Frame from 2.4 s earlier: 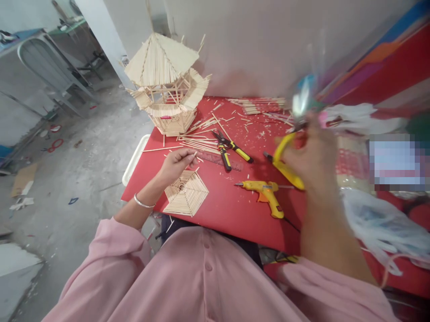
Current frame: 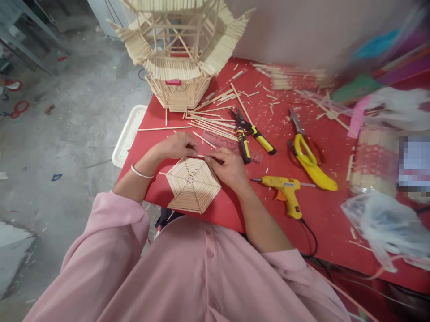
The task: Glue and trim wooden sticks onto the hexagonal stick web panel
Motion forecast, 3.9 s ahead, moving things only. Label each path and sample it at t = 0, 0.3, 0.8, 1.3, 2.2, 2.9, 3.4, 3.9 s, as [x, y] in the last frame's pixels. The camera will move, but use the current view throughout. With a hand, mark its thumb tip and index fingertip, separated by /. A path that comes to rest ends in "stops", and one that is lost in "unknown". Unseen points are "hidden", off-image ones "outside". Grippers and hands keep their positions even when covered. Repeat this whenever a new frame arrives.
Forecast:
right hand: [206, 157]/[202, 157] [207, 158]/[202, 157] [211, 159]/[202, 159] [212, 159]/[203, 159] stops

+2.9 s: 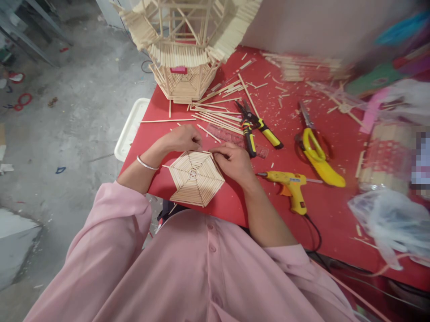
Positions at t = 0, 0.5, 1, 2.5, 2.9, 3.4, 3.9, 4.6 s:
yellow hot glue gun: [291, 184] [291, 184] hidden [214, 135] [214, 135] [218, 135] [233, 139] [244, 141]
short wooden stick: [205, 151] [206, 151] [207, 145] [197, 132] stops
left hand: [198, 150]/[196, 152] [197, 148]/[196, 152] [200, 144]/[197, 146] [187, 138]/[189, 141] stops

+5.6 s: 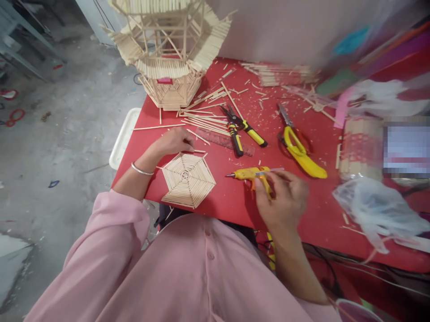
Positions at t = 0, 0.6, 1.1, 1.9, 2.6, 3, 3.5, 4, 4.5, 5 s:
short wooden stick: [199, 151] [197, 156] [193, 152] [187, 153] stops
left hand: [191, 150]/[190, 152] [188, 152]/[189, 155] [187, 147]/[187, 152] [175, 148]/[172, 152] stops
right hand: [255, 180]/[261, 172] [224, 176]/[223, 170] [204, 153]/[200, 156] [196, 152]/[196, 156] stops

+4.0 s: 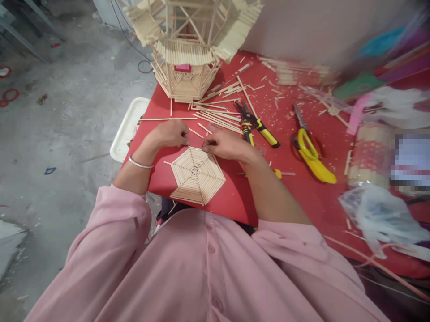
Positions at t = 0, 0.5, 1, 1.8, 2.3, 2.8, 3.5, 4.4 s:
short wooden stick: [196, 148] [196, 147] [196, 148] [196, 148] [196, 148] [198, 145] [201, 142] [206, 139]
left hand: [184, 142]/[181, 145] [182, 142]/[182, 146] [182, 142]/[181, 145] [182, 142]/[181, 146] [182, 142]/[181, 145] [194, 130]/[193, 133] [197, 144]/[197, 146] [209, 142]/[204, 142]
right hand: [206, 149]/[205, 152] [205, 149]/[204, 151] [204, 148]/[204, 152] [205, 149]/[204, 151] [205, 149]/[204, 152] [205, 146]/[205, 150] [206, 139]/[206, 143] [204, 139]/[204, 141]

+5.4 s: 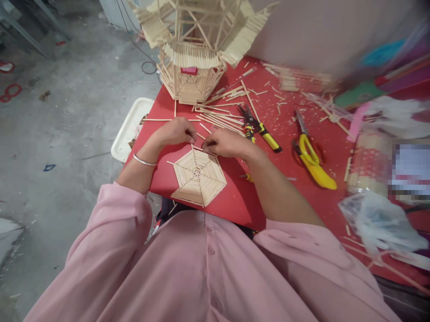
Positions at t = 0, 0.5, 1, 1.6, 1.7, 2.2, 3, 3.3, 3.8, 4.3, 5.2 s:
left hand: [191, 141]/[194, 142] [190, 142]/[192, 143] [190, 142]/[192, 143] [190, 142]/[192, 144] [190, 142]/[192, 143] [190, 142]/[192, 144] [191, 142]/[192, 144] [192, 144]/[194, 147] [190, 146]/[195, 149] [190, 147]/[195, 149] [209, 137]/[214, 133]
right hand: [206, 150]/[203, 153] [206, 151]/[203, 154] [203, 153]/[203, 154] [206, 151]/[202, 154] [206, 152]/[203, 154] [206, 151]/[202, 154] [207, 151]/[203, 154] [208, 151]/[203, 154] [207, 153]/[203, 155] [206, 154]/[203, 155] [217, 125]/[216, 129]

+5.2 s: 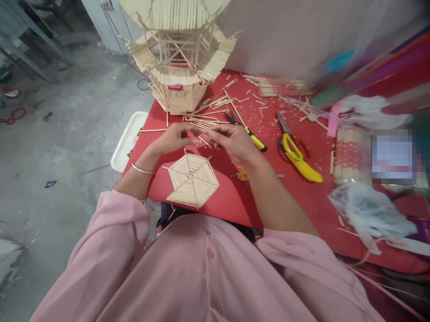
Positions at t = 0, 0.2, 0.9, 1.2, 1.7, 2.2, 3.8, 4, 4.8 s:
yellow hot glue gun: [243, 176] [243, 176] [243, 176] [243, 176] [243, 176] [254, 176] [325, 190] stops
hexagonal stick web panel: [192, 179] [192, 179] [192, 179] [192, 179] [192, 178] [192, 177] [213, 185] stops
left hand: [199, 142]/[203, 139] [223, 157]/[227, 150] [172, 152]/[177, 157] [162, 172]/[158, 183] [180, 194]/[171, 180] [178, 184]/[173, 172] [191, 135]/[198, 137] [203, 132]/[203, 137] [187, 132]/[196, 134]
right hand: [203, 132]/[203, 135] [212, 105]/[207, 119] [253, 199]/[245, 202] [272, 196]/[263, 192] [218, 194]/[212, 189] [262, 192]/[263, 184] [245, 160]/[238, 155] [237, 152]/[234, 145] [269, 153]/[267, 146]

